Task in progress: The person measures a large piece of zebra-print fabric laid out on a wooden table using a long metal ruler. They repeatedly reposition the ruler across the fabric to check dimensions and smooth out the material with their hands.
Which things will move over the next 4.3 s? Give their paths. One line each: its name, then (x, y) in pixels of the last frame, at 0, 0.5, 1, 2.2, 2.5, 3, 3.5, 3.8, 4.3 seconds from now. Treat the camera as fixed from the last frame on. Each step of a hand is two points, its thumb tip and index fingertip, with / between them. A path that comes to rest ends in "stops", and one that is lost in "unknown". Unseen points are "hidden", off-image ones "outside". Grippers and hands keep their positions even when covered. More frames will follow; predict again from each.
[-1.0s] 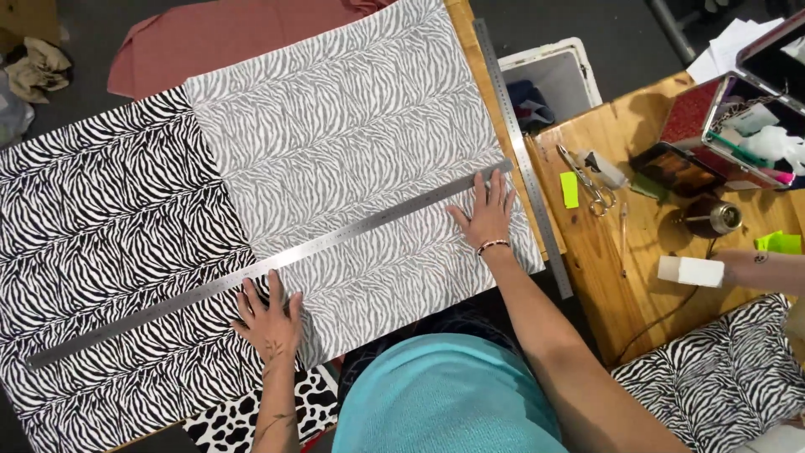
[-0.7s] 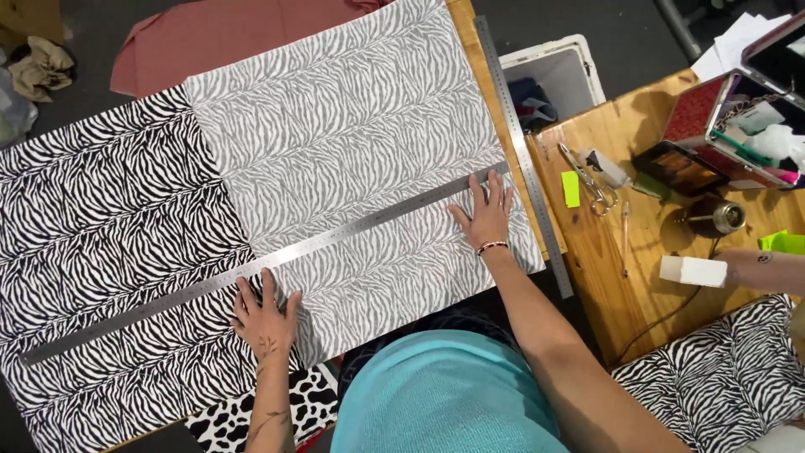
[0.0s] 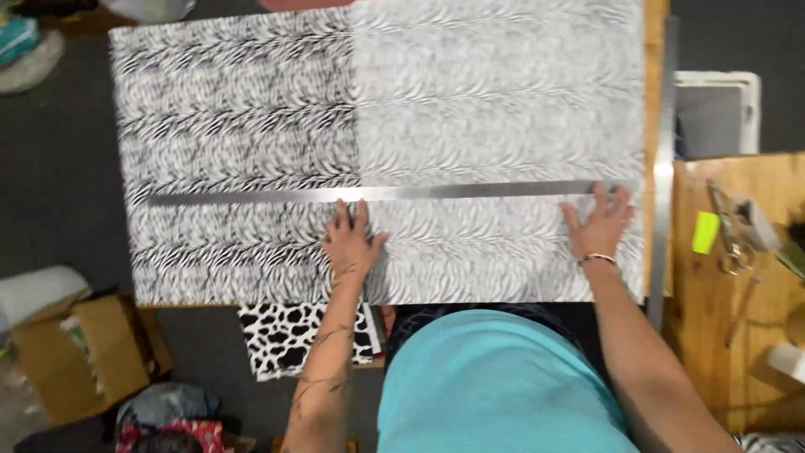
long straight metal ruler: (390, 193) (379, 193) (371, 194) (368, 197) (361, 197) (377, 198) (375, 199) (382, 199) (389, 198)
left hand: (386, 233)/(361, 202) (378, 227)/(345, 203) (363, 230)/(316, 198) (353, 228)/(305, 198) (353, 229)/(307, 198) (355, 226)/(321, 199) stops
right hand: (561, 206)/(597, 183) (563, 202)/(598, 183) (483, 229)/(481, 168) (505, 233)/(503, 166) (503, 233)/(502, 166) (522, 202)/(562, 166) (553, 205)/(603, 188) stops

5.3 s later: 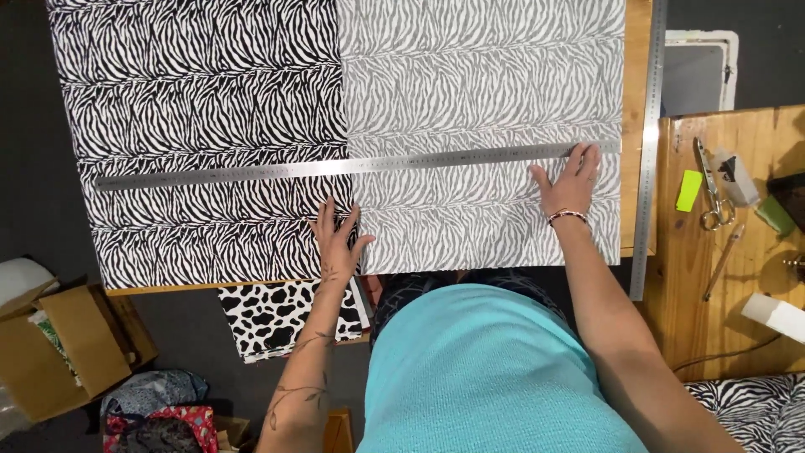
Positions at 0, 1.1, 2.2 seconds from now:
left hand: (375, 233)/(356, 202) (345, 196)/(311, 177) (332, 195)/(304, 177)

